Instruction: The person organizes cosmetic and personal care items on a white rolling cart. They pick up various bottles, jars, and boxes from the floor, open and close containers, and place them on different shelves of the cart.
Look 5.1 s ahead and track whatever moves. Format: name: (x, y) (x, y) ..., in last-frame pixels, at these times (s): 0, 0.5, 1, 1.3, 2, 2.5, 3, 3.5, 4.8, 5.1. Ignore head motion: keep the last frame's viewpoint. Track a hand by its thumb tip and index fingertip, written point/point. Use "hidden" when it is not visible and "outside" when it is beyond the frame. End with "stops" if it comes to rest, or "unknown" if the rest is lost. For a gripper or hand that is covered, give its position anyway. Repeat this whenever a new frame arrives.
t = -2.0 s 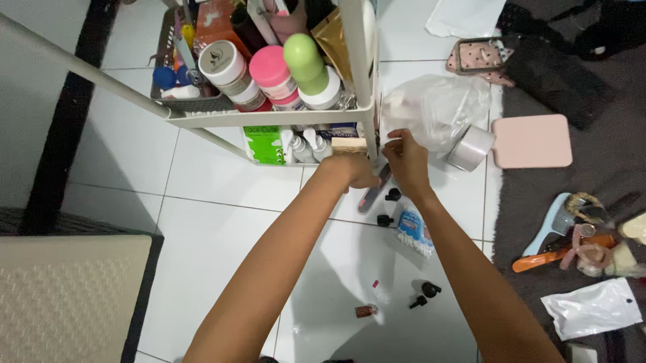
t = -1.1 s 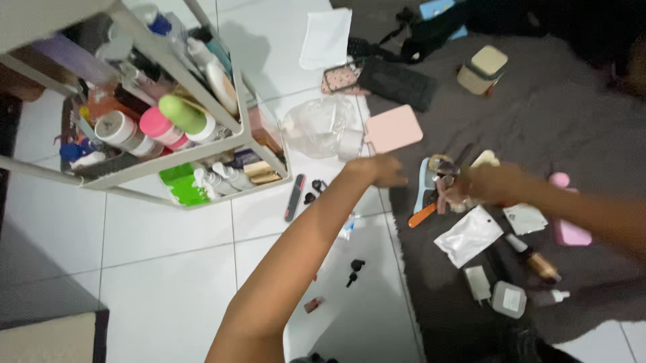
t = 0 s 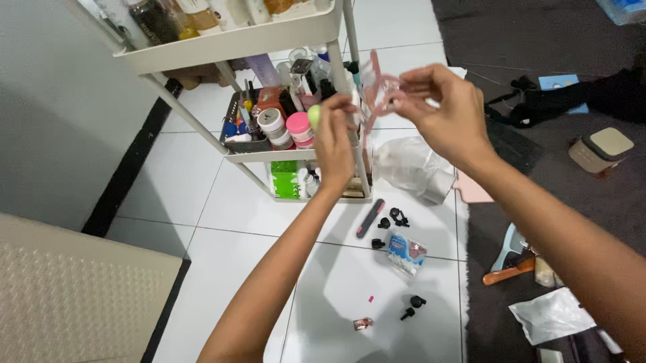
translucent pink hair claw clip: (382, 93) outside outside outside outside hidden hidden hidden hidden hidden
white plastic pouch with pink and black items: (552, 315) (552, 315) (552, 315) (552, 315) (552, 315) (552, 315) (552, 315) (537, 262) (363, 231) (336, 210)
pink bottle with round cap: outside outside outside outside outside outside outside outside (499, 297) (423, 232)
left hand: (341, 108)/(348, 97) (311, 90)/(309, 76) (306, 68)/(306, 55) (306, 71)/(306, 59) (340, 86)/(344, 77) (472, 205)/(474, 191) (485, 295)/(490, 277) (525, 261)/(521, 263) (357, 241)/(354, 231) (326, 210)/(324, 199)
right hand: (396, 106)/(405, 82) (376, 2)/outside outside outside (345, 27)/outside (518, 241)/(529, 209) (531, 312)/(534, 304) (602, 282)/(621, 255) (465, 290)/(482, 269) (396, 227)/(413, 211)

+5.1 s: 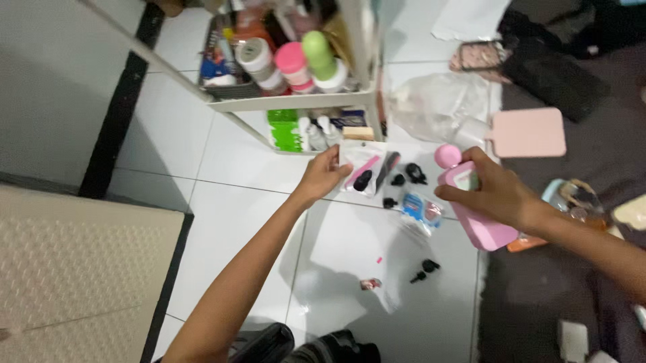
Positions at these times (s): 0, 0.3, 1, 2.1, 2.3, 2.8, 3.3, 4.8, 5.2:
white plastic pouch with pink and black items: (362, 168) (252, 142) (189, 6) (174, 108) (261, 163) (347, 164) (326, 142) (276, 66) (281, 63)
pink bottle with round cap: (476, 205) (377, 199) (320, 204) (356, 193) (370, 201) (396, 206) (407, 192) (387, 176) (393, 182)
left hand: (349, 167)/(347, 153) (249, 136)/(242, 126) (202, 26)/(191, 12) (175, 120)/(175, 118) (253, 157)/(255, 160) (341, 161)/(336, 157) (328, 147)/(326, 139) (288, 85)/(276, 82) (282, 72)/(250, 58)
right hand: (438, 192)/(459, 169) (355, 181)/(370, 168) (312, 186)/(328, 168) (347, 180)/(360, 166) (356, 187)/(372, 173) (380, 195)/(396, 183) (395, 147)/(398, 169) (385, 114)/(389, 152) (388, 119)/(392, 157)

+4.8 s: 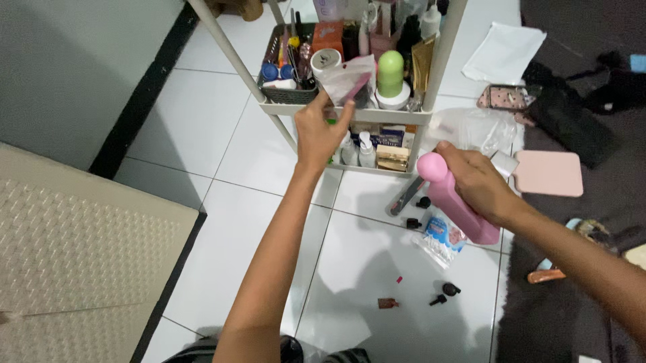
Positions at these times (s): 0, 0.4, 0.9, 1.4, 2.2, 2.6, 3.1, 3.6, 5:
white plastic pouch with pink and black items: (348, 82) (363, 80) (367, 82) (238, 33) (276, 22) (283, 36) (280, 40) (283, 44) hidden
pink bottle with round cap: (461, 205) (466, 210) (463, 210) (463, 209) (458, 210) (456, 211) (459, 211) (445, 197) (477, 216)
left hand: (350, 102)/(338, 97) (353, 89)/(326, 70) (362, 94)/(360, 59) (234, 42)/(216, 31) (274, 41)/(254, 14) (268, 21)/(257, 16) (261, 35)/(259, 25) (414, 176)/(436, 185) (492, 216)/(489, 217)
right hand: (445, 146)/(439, 182) (446, 151)/(439, 187) (444, 152)/(437, 186) (445, 151)/(429, 183) (444, 155)/(429, 184) (443, 156)/(427, 188) (447, 155)/(430, 187) (463, 147)/(442, 171) (603, 313)/(590, 270)

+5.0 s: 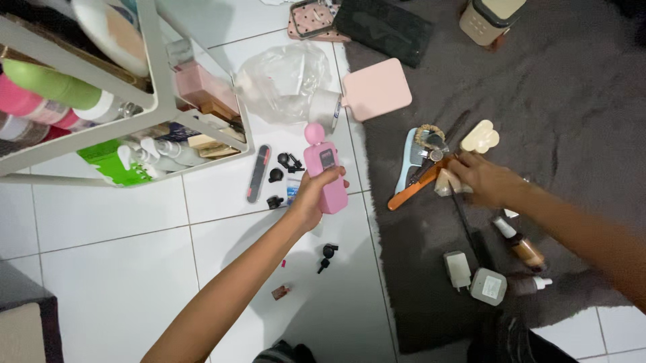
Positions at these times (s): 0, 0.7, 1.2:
pink bottle with round cap: (326, 174) (292, 189) (221, 203)
cream hair claw clip: (451, 182) (386, 100) (260, 132)
left hand: (337, 171)/(340, 168) (304, 183)/(309, 181) (225, 193)/(232, 185)
right hand: (468, 203)/(449, 168) (389, 112)/(387, 93) (271, 145)/(270, 115)

